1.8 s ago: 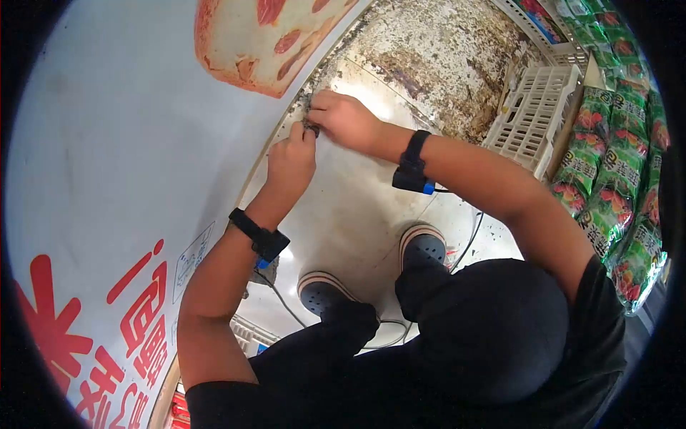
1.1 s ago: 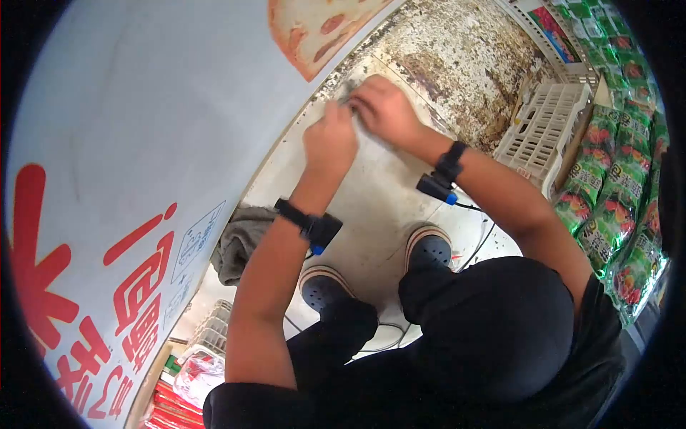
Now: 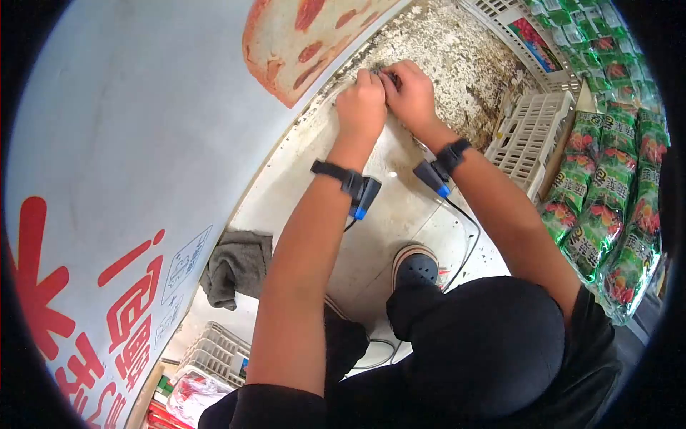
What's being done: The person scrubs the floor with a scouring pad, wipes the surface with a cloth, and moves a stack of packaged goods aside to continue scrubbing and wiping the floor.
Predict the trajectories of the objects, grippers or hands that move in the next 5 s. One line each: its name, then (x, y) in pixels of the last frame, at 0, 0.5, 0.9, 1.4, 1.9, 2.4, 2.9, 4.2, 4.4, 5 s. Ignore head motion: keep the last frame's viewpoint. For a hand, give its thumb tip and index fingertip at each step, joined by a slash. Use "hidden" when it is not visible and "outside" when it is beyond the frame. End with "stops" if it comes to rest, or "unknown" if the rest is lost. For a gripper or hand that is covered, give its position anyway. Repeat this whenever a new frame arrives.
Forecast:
dark green scouring pad: (382, 74) (295, 140) (332, 94) (325, 126) (337, 98) (343, 99) (334, 99) (346, 98) (347, 97) (347, 103)
left hand: (371, 88)/(370, 91) (297, 148)/(292, 151) (332, 103)/(328, 105) (319, 134)/(314, 132) (337, 110)/(333, 116) (340, 108)/(334, 114) (329, 109)/(327, 115) (345, 109)/(344, 113) (343, 111)/(342, 114) (347, 115)/(347, 118)
right hand: (382, 78)/(385, 75) (309, 139)/(303, 132) (342, 90)/(343, 86) (336, 128)/(335, 122) (351, 101)/(342, 93) (353, 98)/(353, 95) (345, 101)/(343, 95) (354, 99)/(356, 95) stops

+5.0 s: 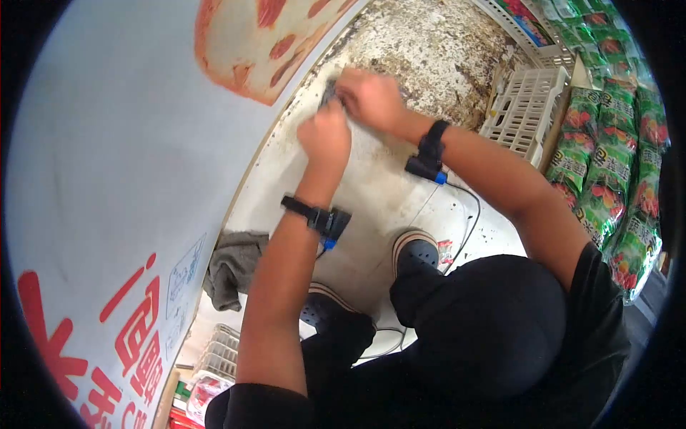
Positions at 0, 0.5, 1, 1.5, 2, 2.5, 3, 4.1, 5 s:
dark green scouring pad: (331, 92) (290, 129) (313, 127) (332, 58) (289, 137) (284, 176) (285, 202) (338, 91) (415, 145)
left hand: (332, 105)/(333, 107) (292, 135)/(287, 138) (317, 141)/(304, 130) (330, 77)/(318, 68) (299, 146)/(291, 147) (285, 186)/(275, 180) (290, 222)/(281, 212) (333, 102)/(332, 101) (401, 145)/(403, 145)
right hand: (343, 89)/(343, 88) (294, 123)/(292, 121) (319, 121)/(317, 117) (337, 46)/(336, 40) (290, 132)/(291, 129) (295, 174)/(291, 168) (289, 193)/(285, 194) (348, 93)/(346, 91) (417, 152)/(422, 148)

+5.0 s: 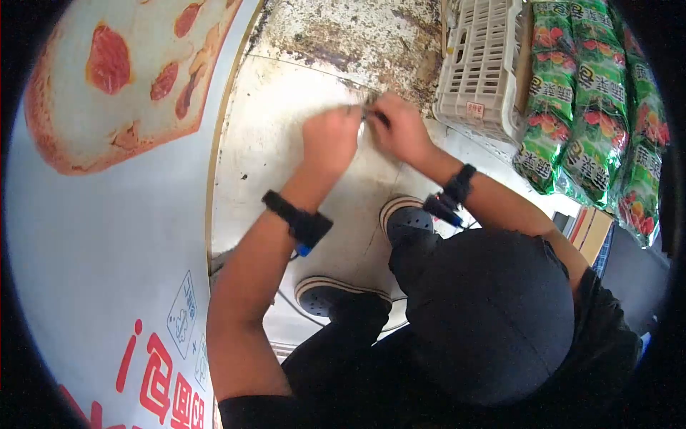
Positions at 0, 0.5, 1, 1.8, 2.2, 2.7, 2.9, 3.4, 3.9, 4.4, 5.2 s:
dark green scouring pad: (368, 110) (364, 116) (357, 102) (342, 70) (360, 75) (369, 76) (381, 119) (371, 108) (393, 108) (329, 80) (393, 78)
left hand: (352, 115)/(354, 115) (348, 118)/(351, 119) (341, 105)/(344, 100) (333, 84)/(334, 82) (346, 80)/(347, 80) (355, 83)/(356, 84) (369, 123)/(370, 122) (356, 112)/(356, 114) (378, 112)/(378, 109) (319, 86)/(321, 89) (379, 74)/(383, 70)
right hand: (373, 117)/(377, 112) (370, 115)/(370, 112) (361, 105)/(363, 104) (355, 81)/(356, 81) (371, 84)/(367, 79) (382, 85)/(378, 80) (392, 123)/(388, 117) (374, 111)/(371, 107) (392, 110)/(389, 104) (339, 81)/(337, 77) (398, 81)/(400, 75)

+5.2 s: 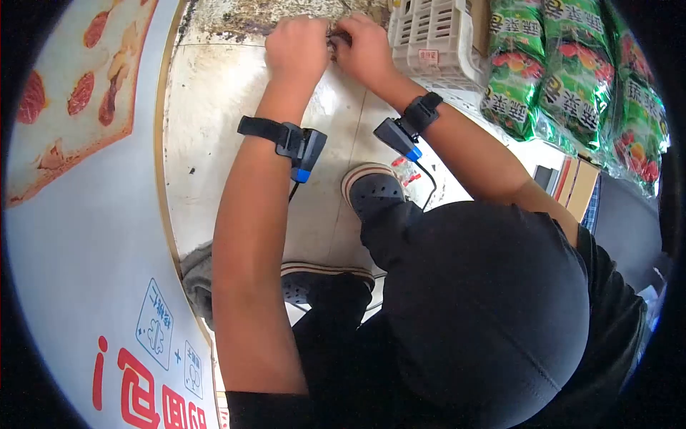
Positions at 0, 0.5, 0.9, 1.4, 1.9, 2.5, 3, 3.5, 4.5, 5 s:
dark green scouring pad: (333, 39) (327, 39) (332, 38) (333, 45) (338, 60) (317, 21) (318, 35) (324, 59) (290, 34) (267, 23)
left hand: (316, 36)/(321, 32) (310, 39)/(313, 39) (316, 40)/(320, 37) (314, 45)/(318, 44) (315, 56)/(319, 55) (304, 28)/(305, 27) (305, 38)/(305, 40) (308, 59)/(310, 59) (277, 38)/(278, 35) (254, 31)/(257, 27)
right hand: (339, 40)/(340, 35) (332, 42)/(334, 39) (336, 44)/(338, 41) (339, 52)/(339, 48) (339, 61)/(340, 57) (328, 28)/(327, 27) (328, 41)/(327, 38) (329, 59)/(329, 57) (297, 33)/(296, 32) (275, 20)/(273, 17)

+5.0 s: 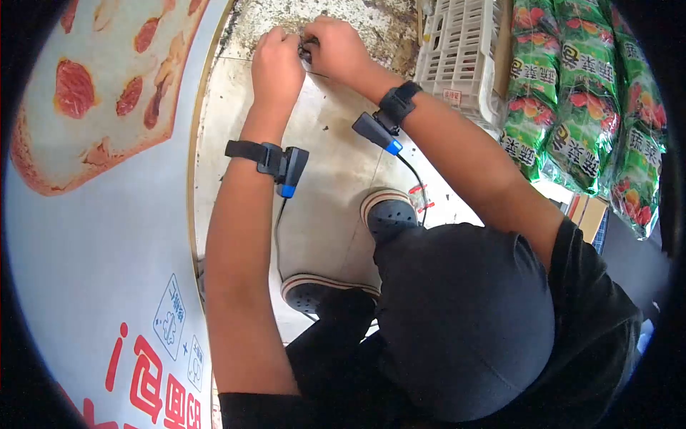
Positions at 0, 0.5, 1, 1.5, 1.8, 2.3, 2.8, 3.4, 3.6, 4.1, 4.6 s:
dark green scouring pad: (305, 48) (310, 62) (315, 70) (302, 52) (308, 68) (303, 50) (286, 53) stops
left hand: (294, 55)/(296, 51) (300, 72)/(303, 69) (302, 72)/(304, 67) (295, 59)/(295, 53) (298, 73)/(301, 65) (290, 57)/(295, 50) (341, 118)/(357, 134) (356, 106)/(392, 110) (358, 109)/(392, 110) (288, 72)/(278, 64) (278, 61)/(282, 58)
right hand: (313, 46)/(312, 43) (320, 67)/(320, 64) (322, 70)/(321, 66) (314, 55)/(313, 50) (319, 66)/(317, 62) (314, 53)/(308, 49) (303, 49)/(303, 43) (299, 48)/(303, 38) (297, 46)/(303, 34) (299, 47)/(303, 39) (302, 50)/(299, 46)

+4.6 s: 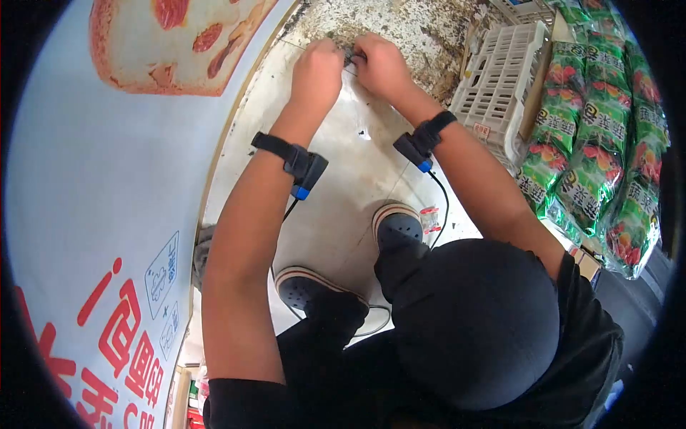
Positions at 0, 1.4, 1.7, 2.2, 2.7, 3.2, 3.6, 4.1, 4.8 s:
dark green scouring pad: (348, 55) (348, 68) (341, 55) (329, 52) (330, 70) (329, 69) (320, 51) (321, 55) (319, 44)
left hand: (336, 59)/(340, 57) (336, 67)/(335, 63) (329, 57)/(329, 55) (322, 60)/(320, 56) (321, 69)/(320, 64) (318, 71)/(315, 70) (313, 58)/(309, 56) (312, 64)/(309, 61) (310, 56)/(308, 53)
right hand: (359, 56)/(358, 51) (356, 64)/(354, 59) (353, 58)/(348, 52) (343, 56)/(340, 51) (335, 69)/(337, 61) (337, 68)/(334, 64) (327, 54)/(328, 48) (330, 53)/(327, 50) (326, 46)/(323, 41)

